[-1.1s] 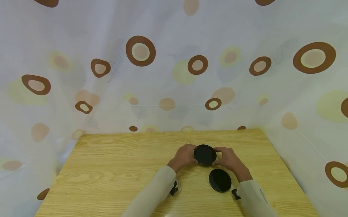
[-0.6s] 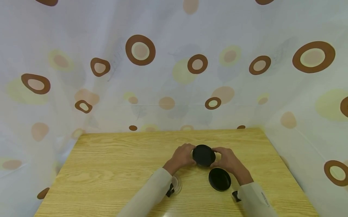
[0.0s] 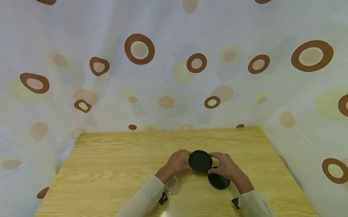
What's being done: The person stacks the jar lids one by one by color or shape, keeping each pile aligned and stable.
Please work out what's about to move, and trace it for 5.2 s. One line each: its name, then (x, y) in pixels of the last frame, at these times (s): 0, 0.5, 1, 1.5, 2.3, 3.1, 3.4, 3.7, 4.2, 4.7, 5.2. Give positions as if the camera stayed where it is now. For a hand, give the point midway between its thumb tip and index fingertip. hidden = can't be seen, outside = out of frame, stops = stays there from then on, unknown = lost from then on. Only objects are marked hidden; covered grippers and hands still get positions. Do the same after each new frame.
round black jar lid: (201, 162) (196, 169) (196, 174) (195, 177) (195, 181) stops
left hand: (195, 160) (191, 167) (190, 171) (190, 174) (189, 177) (198, 173) (204, 172) (209, 173) (214, 174) stops
right hand: (211, 161) (207, 166) (206, 171) (205, 174) (205, 178) (215, 172) (220, 173) (226, 174) (229, 175) stops

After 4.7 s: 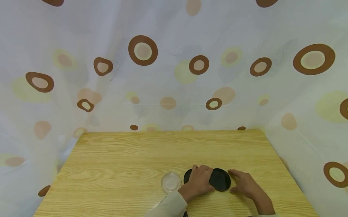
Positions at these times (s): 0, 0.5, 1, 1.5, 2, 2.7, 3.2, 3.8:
round black jar lid: (220, 180) (220, 179) (220, 180) (219, 178) (214, 176) (202, 176) (197, 179) (196, 181)
left hand: (217, 177) (216, 176) (215, 176) (216, 173) (210, 172) (200, 172) (195, 175) (192, 177)
right hand: (230, 178) (228, 178) (227, 178) (228, 177) (223, 175) (212, 175) (207, 177) (205, 180)

